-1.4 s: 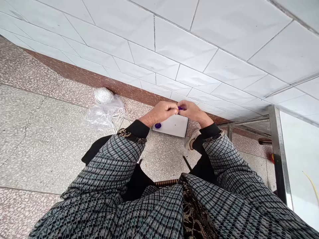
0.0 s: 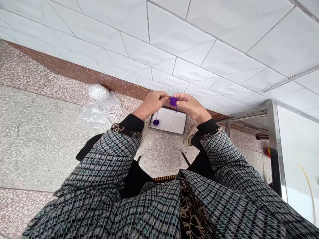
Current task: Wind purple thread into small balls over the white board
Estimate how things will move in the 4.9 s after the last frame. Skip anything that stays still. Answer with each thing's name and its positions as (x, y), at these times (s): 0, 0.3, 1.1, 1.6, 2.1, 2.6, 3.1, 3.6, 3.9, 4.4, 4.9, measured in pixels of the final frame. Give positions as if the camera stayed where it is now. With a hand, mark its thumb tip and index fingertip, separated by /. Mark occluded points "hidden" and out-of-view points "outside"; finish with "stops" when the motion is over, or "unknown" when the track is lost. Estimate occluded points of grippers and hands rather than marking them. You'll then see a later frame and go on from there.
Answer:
larger purple yarn ball: (173, 102) (177, 94) (173, 104) (172, 110) (176, 106) (175, 107) (175, 109) (177, 105) (179, 95) (175, 100) (174, 110)
left hand: (168, 98)/(167, 102) (172, 103)/(171, 106) (167, 97)/(168, 100) (169, 101)/(170, 104) (173, 103)/(172, 107) (173, 105)/(173, 109) (172, 103)/(172, 107) (173, 105)/(172, 109) (175, 106)/(174, 110) (170, 99)/(170, 104) (168, 101)/(169, 106)
right hand: (173, 104)/(173, 99) (174, 94)/(178, 91) (174, 109)/(173, 103) (174, 112)/(173, 107) (176, 109)/(175, 103) (174, 111)/(175, 105) (175, 112)/(173, 107) (175, 110)/(175, 104) (176, 97)/(180, 94) (175, 104)/(176, 97) (174, 113)/(174, 106)

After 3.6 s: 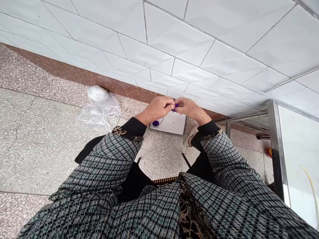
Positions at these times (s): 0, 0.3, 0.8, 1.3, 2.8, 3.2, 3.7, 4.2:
larger purple yarn ball: (176, 106) (178, 96) (175, 101) (173, 111) (174, 120) (178, 114) stops
left hand: (172, 106)/(171, 111) (174, 107)/(173, 111) (169, 101)/(169, 105) (167, 103)/(168, 107) (172, 118)/(170, 123) (171, 118)/(171, 122) (169, 115)/(171, 118) (170, 117)/(169, 121)
right hand: (174, 111)/(174, 105) (175, 99)/(179, 95) (174, 106)/(175, 99) (174, 115)/(173, 108) (173, 123)/(171, 120) (177, 115)/(178, 111) (178, 121)/(178, 114) (179, 119)/(178, 113)

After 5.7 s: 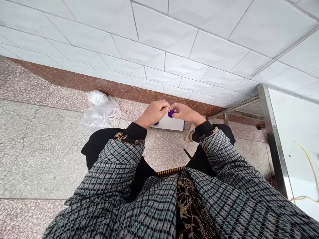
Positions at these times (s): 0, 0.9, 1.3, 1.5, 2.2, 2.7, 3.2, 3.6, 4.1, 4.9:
larger purple yarn ball: (171, 114) (176, 99) (175, 99) (173, 103) (168, 112) (171, 111) (168, 96) (170, 96) (178, 91) (170, 96)
left hand: (167, 109)/(169, 113) (172, 119)/(172, 123) (167, 111)/(168, 115) (171, 114)/(171, 118) (162, 106)/(163, 109) (168, 102)/(164, 108) (162, 88)/(157, 93) (168, 93)/(162, 97) (175, 90)/(171, 96) (166, 87)/(164, 91)
right hand: (171, 115)/(171, 111) (174, 101)/(176, 99) (174, 103)/(175, 97) (172, 107)/(174, 102) (169, 115)/(167, 109) (174, 115)/(171, 107) (169, 97)/(167, 90) (172, 99)/(169, 93) (177, 93)/(178, 87) (173, 100)/(170, 90)

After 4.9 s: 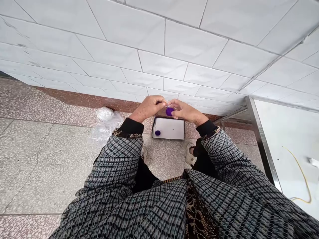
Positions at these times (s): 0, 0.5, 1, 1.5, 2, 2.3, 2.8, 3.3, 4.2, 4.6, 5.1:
larger purple yarn ball: (169, 112) (172, 114) (170, 114) (179, 99) (176, 100) (173, 116) (173, 113) (173, 113) (171, 113) (176, 107) (174, 113)
left hand: (165, 104)/(164, 108) (170, 109)/(168, 112) (166, 106)/(165, 110) (169, 116)/(167, 119) (173, 109)/(172, 113) (170, 108)/(169, 111) (170, 106)/(168, 110) (170, 106)/(169, 110) (167, 107)/(167, 110) (173, 114)/(172, 117) (171, 114)/(169, 117)
right hand: (172, 115)/(169, 107) (173, 115)/(173, 110) (171, 118)/(169, 112) (177, 99)/(178, 96) (175, 104)/(177, 99) (175, 119)/(172, 115) (173, 116)/(173, 112) (175, 117)/(174, 111) (172, 116)/(171, 111) (173, 109)/(175, 106) (169, 114)/(173, 107)

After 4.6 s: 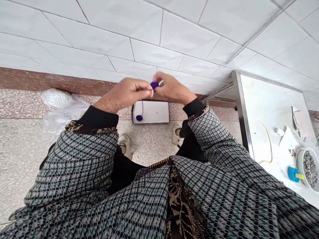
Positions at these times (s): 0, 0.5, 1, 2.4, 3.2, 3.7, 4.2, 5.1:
larger purple yarn ball: (155, 85) (153, 92) (154, 85) (157, 70) (153, 77) (152, 75) (146, 92) (148, 98)
smaller purple yarn ball: (139, 118) (139, 118) (139, 118) (138, 115) (154, 111) (152, 109) (152, 109) (142, 122)
left hand: (151, 93)/(150, 98) (149, 94)/(148, 98) (151, 95)/(149, 100) (156, 90)/(154, 95) (145, 86)/(144, 91) (141, 84)/(140, 89) (139, 84)/(139, 90) (141, 88)/(142, 93)
right hand: (152, 88)/(153, 83) (147, 94)/(150, 85) (153, 90)/(154, 83) (153, 75)/(157, 69) (152, 84)/(153, 75) (150, 81)/(152, 72) (145, 98)/(147, 88) (148, 103)/(148, 95)

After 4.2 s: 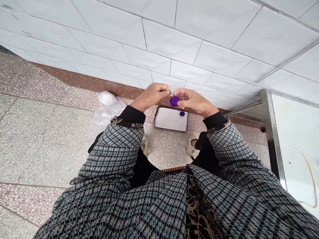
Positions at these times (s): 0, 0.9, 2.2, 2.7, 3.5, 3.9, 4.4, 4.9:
larger purple yarn ball: (174, 101) (175, 106) (186, 86) (181, 91) (186, 96) (189, 101) (195, 89) (189, 98)
smaller purple yarn ball: (182, 114) (167, 126) (165, 128) stops
left hand: (169, 94)/(168, 99) (170, 98)/(170, 102) (183, 112)/(180, 117) (175, 110)/(174, 115) (183, 119)/(182, 124) (176, 107)/(175, 111) stops
right hand: (173, 106)/(176, 98) (174, 110)/(175, 104) (183, 89)/(187, 85) (179, 91)/(182, 89) (183, 98)/(188, 94) (189, 100)/(190, 98) (188, 86)/(189, 88) (186, 98)/(187, 93)

